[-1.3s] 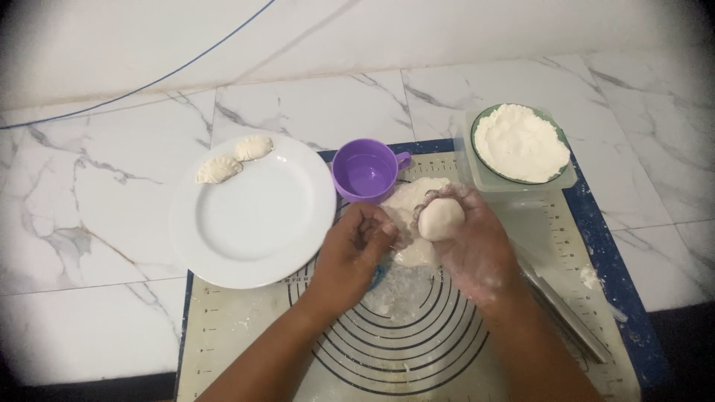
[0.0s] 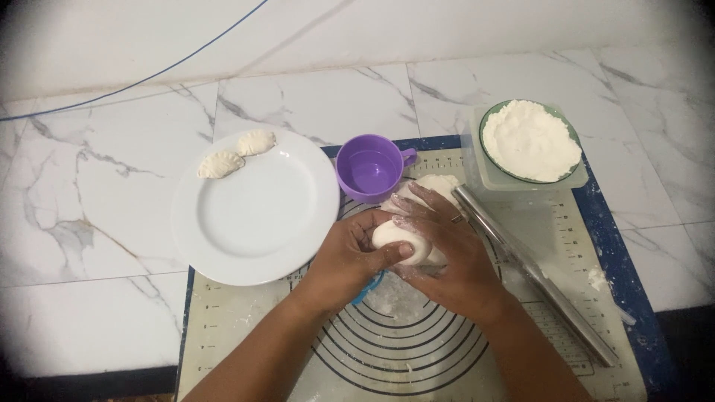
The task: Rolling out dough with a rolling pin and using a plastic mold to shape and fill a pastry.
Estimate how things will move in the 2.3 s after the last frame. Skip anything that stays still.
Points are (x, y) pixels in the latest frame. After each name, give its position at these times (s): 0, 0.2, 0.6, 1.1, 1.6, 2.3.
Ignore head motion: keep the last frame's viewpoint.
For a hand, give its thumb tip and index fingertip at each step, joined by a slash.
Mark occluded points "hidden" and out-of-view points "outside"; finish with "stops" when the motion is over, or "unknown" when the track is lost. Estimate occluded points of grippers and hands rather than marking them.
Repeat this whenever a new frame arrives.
small white dough ball: (400, 241) (399, 242) (399, 241) (401, 222) (409, 227) (414, 226)
left hand: (409, 247)/(405, 226) (410, 246)/(405, 226) (411, 247)/(403, 225) (402, 235)/(392, 203) (411, 244)/(398, 214) (414, 241)/(402, 209)
right hand: (393, 255)/(396, 221) (391, 255)/(397, 221) (391, 254)/(398, 220) (411, 235)/(421, 204) (418, 231)/(419, 220) (422, 225)/(422, 218)

